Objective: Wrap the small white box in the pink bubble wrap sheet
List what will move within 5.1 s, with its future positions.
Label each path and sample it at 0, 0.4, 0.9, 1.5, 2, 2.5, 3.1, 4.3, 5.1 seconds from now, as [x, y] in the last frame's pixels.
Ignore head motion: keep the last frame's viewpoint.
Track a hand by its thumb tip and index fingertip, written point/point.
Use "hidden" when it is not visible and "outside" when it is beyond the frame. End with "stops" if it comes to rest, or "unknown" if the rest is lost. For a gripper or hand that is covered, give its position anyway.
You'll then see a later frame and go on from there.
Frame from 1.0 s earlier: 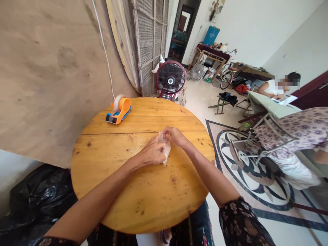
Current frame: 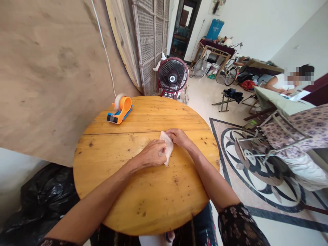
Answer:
small white box: hidden hidden hidden hidden hidden hidden [165, 151] [163, 153] [166, 163]
left hand: [163, 157]/[163, 154] [163, 156]/[164, 154] [163, 157]/[163, 155] [163, 157]/[164, 155] [163, 156]/[164, 154] [164, 156]/[164, 153] [165, 157]/[166, 148] [164, 155]/[165, 146] [166, 163]/[165, 157]
right hand: [170, 135]/[164, 135] [170, 136]/[166, 136] [172, 134]/[170, 135] [174, 135]/[170, 136] [174, 143]/[169, 145] [174, 152]/[170, 154] [174, 154]/[169, 152] unknown

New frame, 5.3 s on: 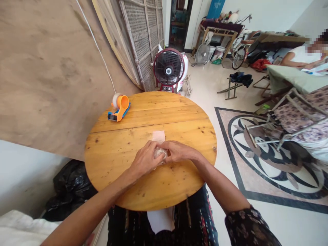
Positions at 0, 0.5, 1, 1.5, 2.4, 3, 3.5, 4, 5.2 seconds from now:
pink bubble wrap sheet: [160, 144] [158, 148] [158, 149] [157, 147] [157, 148] [155, 147] [155, 146] [153, 147] [158, 153]
small white box: [160, 154] [159, 157] [158, 155] [158, 152] [159, 153] [156, 150] [155, 147] [154, 148] [158, 153]
left hand: [161, 153]/[161, 148] [162, 149]/[159, 150] [162, 146]/[157, 150] unknown
right hand: [164, 161]/[159, 156] [162, 159]/[158, 150] [160, 153]/[164, 154] [160, 149]/[167, 152] [158, 151]/[160, 149] [158, 158]/[158, 151] [154, 144]/[157, 143] [154, 150]/[157, 149] [161, 157]/[159, 151]

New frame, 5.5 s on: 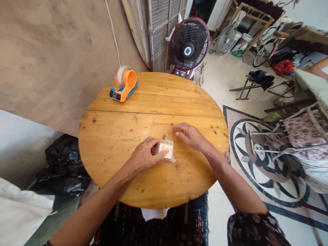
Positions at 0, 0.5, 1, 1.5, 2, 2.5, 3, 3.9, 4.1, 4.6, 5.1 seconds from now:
pink bubble wrap sheet: [166, 151] [166, 151] [166, 150] [166, 150] [167, 149] [165, 146] [166, 144] [165, 145] [166, 145] [165, 142] [164, 139]
small white box: [166, 151] [166, 151] [166, 151] [166, 151] [167, 149] [165, 146] [166, 144] [165, 145] [166, 145] [165, 142] [164, 139]
left hand: [166, 151]/[164, 145] [166, 152]/[164, 144] [165, 152]/[164, 144] [167, 151]/[163, 143] [167, 149]/[162, 142] [167, 146]/[164, 135] [167, 144]/[163, 135] [166, 145]/[161, 130] [166, 145]/[161, 131] [163, 150]/[159, 134] [160, 145]/[156, 128]
right hand: [178, 133]/[172, 130] [171, 136]/[169, 137] [170, 136]/[169, 138] [169, 135]/[169, 137] [168, 140]/[169, 144] [172, 143]/[169, 148] [179, 141]/[171, 143] [165, 141]/[166, 140] [168, 139]/[168, 135] [173, 151]/[169, 136] [171, 149]/[167, 131]

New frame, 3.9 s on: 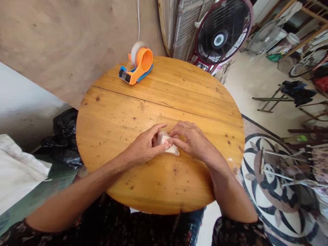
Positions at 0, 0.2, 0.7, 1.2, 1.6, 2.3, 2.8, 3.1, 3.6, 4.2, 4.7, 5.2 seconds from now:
pink bubble wrap sheet: [168, 144] [169, 145] [168, 142] [167, 137] [169, 137] [170, 139] [171, 139] [170, 139] [171, 139] [170, 139] [170, 139] [171, 144]
small white box: [168, 144] [169, 145] [168, 142] [167, 137] [169, 136] [170, 138] [171, 139] [170, 139] [171, 138] [170, 138] [170, 138] [171, 143]
left hand: [169, 145]/[166, 126] [169, 145]/[167, 127] [164, 150]/[163, 130] [162, 143]/[162, 122] [162, 143]/[165, 128] [165, 145]/[168, 135] [165, 146]/[173, 130] [164, 146]/[174, 134] [165, 145]/[172, 128] [165, 146]/[171, 131] [166, 144]/[166, 131] [165, 142]/[165, 130]
right hand: [168, 141]/[170, 139] [173, 139]/[173, 134] [175, 154]/[174, 135] [173, 151]/[173, 128] [173, 150]/[173, 134] [179, 147]/[175, 141] [177, 147]/[175, 141] [177, 147]/[176, 141] [176, 147]/[176, 142] [175, 150]/[174, 139] [178, 150]/[183, 144] [185, 147]/[183, 142]

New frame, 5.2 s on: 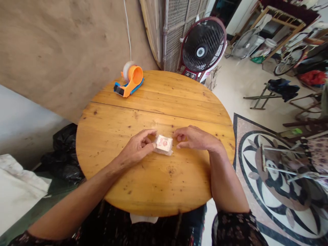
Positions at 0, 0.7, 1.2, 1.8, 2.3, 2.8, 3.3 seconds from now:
left hand: [157, 145]/[158, 134] [155, 142]/[156, 133] [145, 135]/[150, 128] [148, 137]/[152, 128] stops
right hand: [177, 147]/[176, 144] [180, 141]/[179, 142] [178, 120]/[177, 120] [180, 133]/[178, 125] [181, 155]/[181, 144] [176, 178]/[179, 164] [165, 209]/[173, 188]

